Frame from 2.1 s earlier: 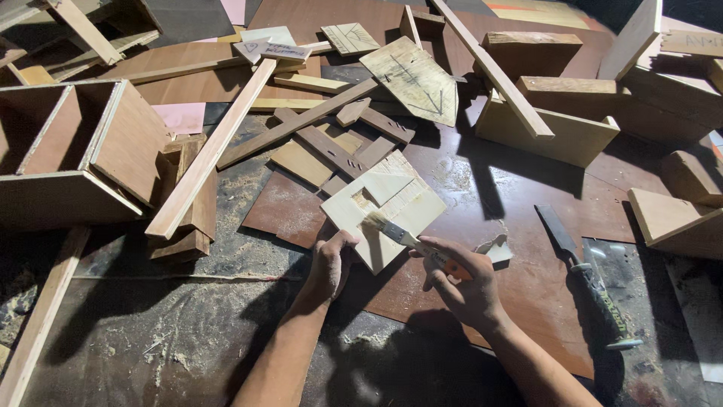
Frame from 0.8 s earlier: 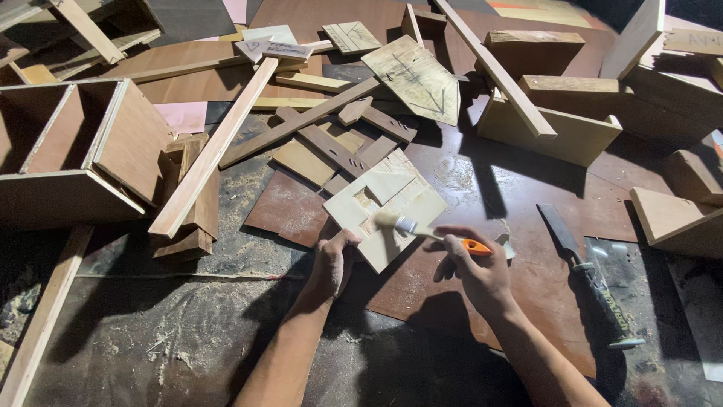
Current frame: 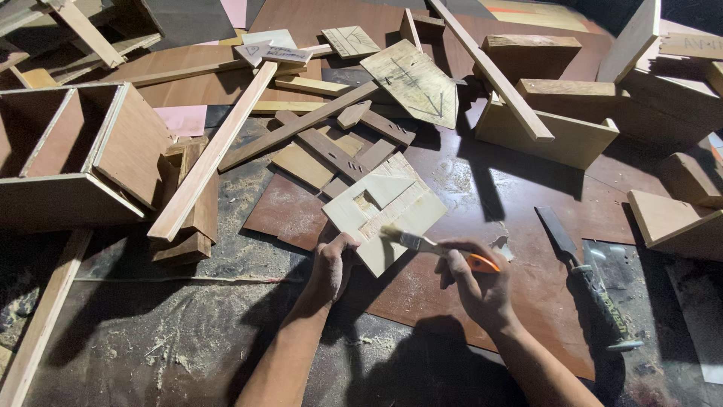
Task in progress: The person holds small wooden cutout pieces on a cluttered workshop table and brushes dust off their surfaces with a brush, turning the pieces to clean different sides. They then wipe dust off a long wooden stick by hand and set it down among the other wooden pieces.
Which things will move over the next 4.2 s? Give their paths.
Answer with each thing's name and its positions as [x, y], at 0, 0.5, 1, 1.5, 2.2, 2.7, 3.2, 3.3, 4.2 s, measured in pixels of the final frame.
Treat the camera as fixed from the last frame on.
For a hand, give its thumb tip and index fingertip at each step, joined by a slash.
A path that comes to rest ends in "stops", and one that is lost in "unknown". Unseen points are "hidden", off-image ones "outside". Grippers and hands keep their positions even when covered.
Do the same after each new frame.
orange-handled paintbrush: [438, 249] [455, 232] [453, 234] [445, 252] [458, 228] [450, 251] [448, 243] [462, 223] [455, 230]
right hand: [450, 254]/[438, 248] [465, 245]/[458, 233] [469, 249]/[457, 237] [466, 248]/[449, 244] [471, 244]/[460, 231] [476, 244]/[452, 246] [472, 240]/[449, 242] [480, 242]/[468, 228] [483, 232]/[459, 228]

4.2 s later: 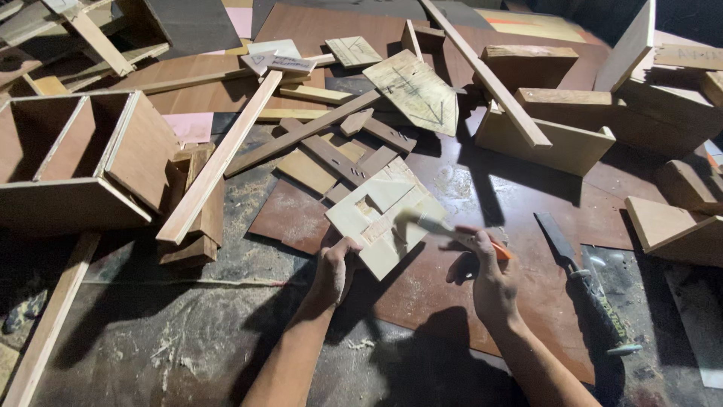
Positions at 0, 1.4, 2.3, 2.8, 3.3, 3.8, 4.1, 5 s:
right hand: [483, 237]/[459, 232] [474, 240]/[452, 233] [480, 243]/[455, 245] [478, 238]/[452, 238] [474, 235]/[449, 229] [469, 235]/[442, 232] [470, 238]/[445, 225] [469, 242]/[444, 225]

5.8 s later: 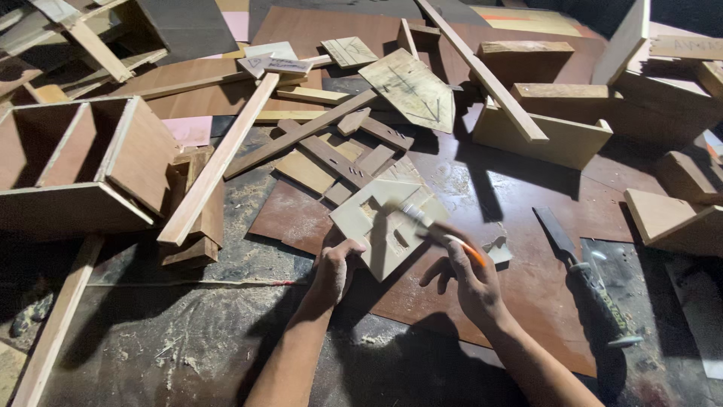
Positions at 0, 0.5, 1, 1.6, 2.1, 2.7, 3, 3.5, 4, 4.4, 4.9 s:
orange-handled paintbrush: [436, 232] [440, 229] [446, 233] [457, 221] [457, 227] [456, 222] [450, 221] [445, 224] [436, 225] [426, 235] [427, 229]
right hand: [458, 248]/[438, 227] [463, 249]/[444, 226] [471, 238]/[448, 225] [470, 240]/[459, 215] [477, 235]/[457, 219] [470, 240]/[459, 214] [463, 244]/[449, 218] [459, 247]/[448, 215] [454, 247]/[438, 222] [442, 251]/[422, 231] [441, 259]/[429, 226]

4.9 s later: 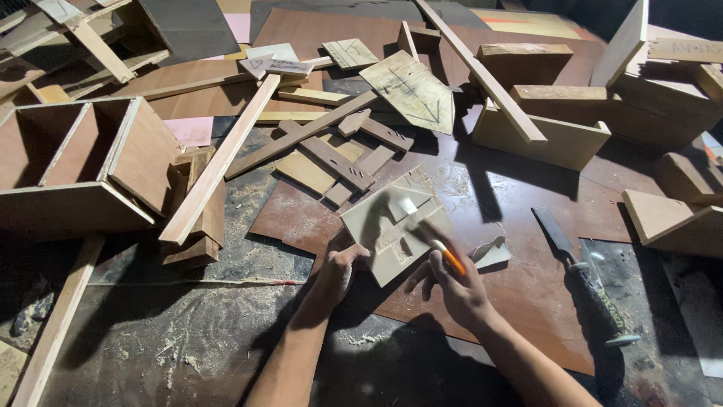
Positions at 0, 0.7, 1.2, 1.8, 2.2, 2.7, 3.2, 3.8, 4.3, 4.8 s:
pale notched wooden cutout panel: [394, 226] [396, 229] [396, 228] [397, 222] [403, 235] [409, 260] [390, 253] [368, 229] [371, 242] [373, 239]
orange-handled paintbrush: [427, 230] [422, 234] [418, 240] [422, 248] [432, 257] [436, 264] [435, 261] [441, 253] [445, 279] [449, 272]
left hand: [364, 256]/[369, 253] [365, 253]/[373, 258] [363, 255]/[369, 253] [362, 246]/[369, 240] [359, 260]/[371, 262] [369, 296]/[378, 291] [365, 276]/[361, 279] [334, 254]/[337, 249] [331, 270]/[337, 260] [333, 264]/[345, 252]
right hand: [440, 259]/[429, 227] [440, 255]/[428, 223] [440, 255]/[423, 232] [443, 257]/[427, 244] [456, 262]/[441, 251] [457, 264]/[442, 259] [459, 256]/[439, 262] [474, 251]/[446, 250] [478, 283]/[450, 279] [482, 275]/[454, 270]

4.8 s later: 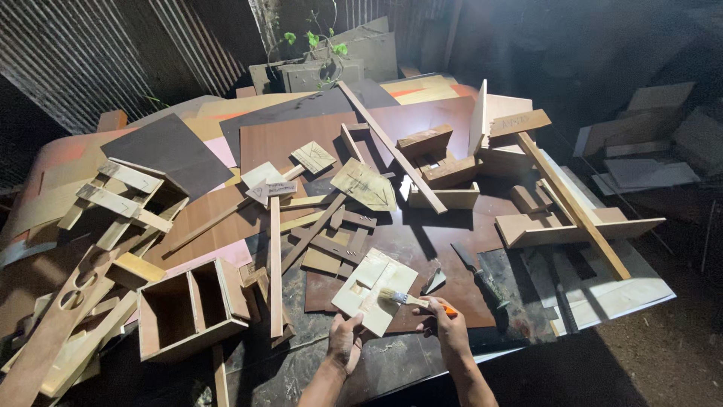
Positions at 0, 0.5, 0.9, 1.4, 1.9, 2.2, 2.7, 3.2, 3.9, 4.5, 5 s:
pale notched wooden cutout panel: [374, 292] [379, 281] [376, 270] [377, 260] [375, 255] [372, 252] [378, 250] [376, 249] [370, 271] [364, 291] [359, 293]
orange-handled paintbrush: [418, 302] [423, 283] [423, 272] [409, 272] [416, 262] [410, 264] [422, 253] [421, 260] [406, 274] [392, 274] [393, 276]
left hand: [359, 314]/[360, 303] [364, 302]/[364, 293] [362, 294]/[360, 284] [366, 280]/[364, 272] [366, 277]/[365, 270] [361, 271]/[353, 274] [364, 267]/[361, 258] [364, 269]/[361, 263] [341, 274]/[348, 278] [345, 294]/[346, 294] [344, 292]/[345, 296]
right hand: [432, 300]/[420, 299] [436, 280]/[425, 281] [435, 272]/[424, 270] [421, 269]/[409, 267] [423, 266]/[414, 258] [418, 266]/[408, 261] [429, 258]/[421, 250] [425, 269]/[418, 256] [413, 273]/[413, 268] [401, 289]/[398, 274] [403, 283]/[400, 283]

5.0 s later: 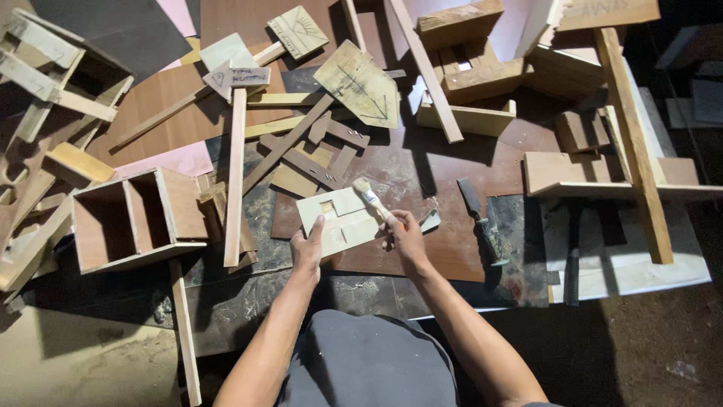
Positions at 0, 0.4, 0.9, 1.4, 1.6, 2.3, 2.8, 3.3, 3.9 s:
pale notched wooden cutout panel: [339, 220] [336, 215] [339, 198] [344, 195] [347, 198] [343, 205] [348, 211] [344, 218] [339, 221]
orange-handled paintbrush: [380, 207] [376, 213] [377, 223] [397, 220] [377, 225] [386, 207] [391, 203] [368, 225] [378, 219]
left hand: [321, 219]/[323, 220] [308, 215]/[316, 218] [319, 215]/[325, 215] [329, 214]/[341, 215] [329, 213]/[340, 216] [320, 218]/[330, 216] [331, 222]/[339, 223] [330, 230]/[333, 226] [322, 233]/[322, 234]
right hand: [390, 217]/[388, 215] [384, 218]/[387, 213] [384, 233]/[386, 226] [400, 228]/[403, 222] [387, 232]/[386, 228] [390, 213]/[392, 212] [389, 205]/[393, 202] [378, 226]/[380, 221] [386, 225]/[391, 221]

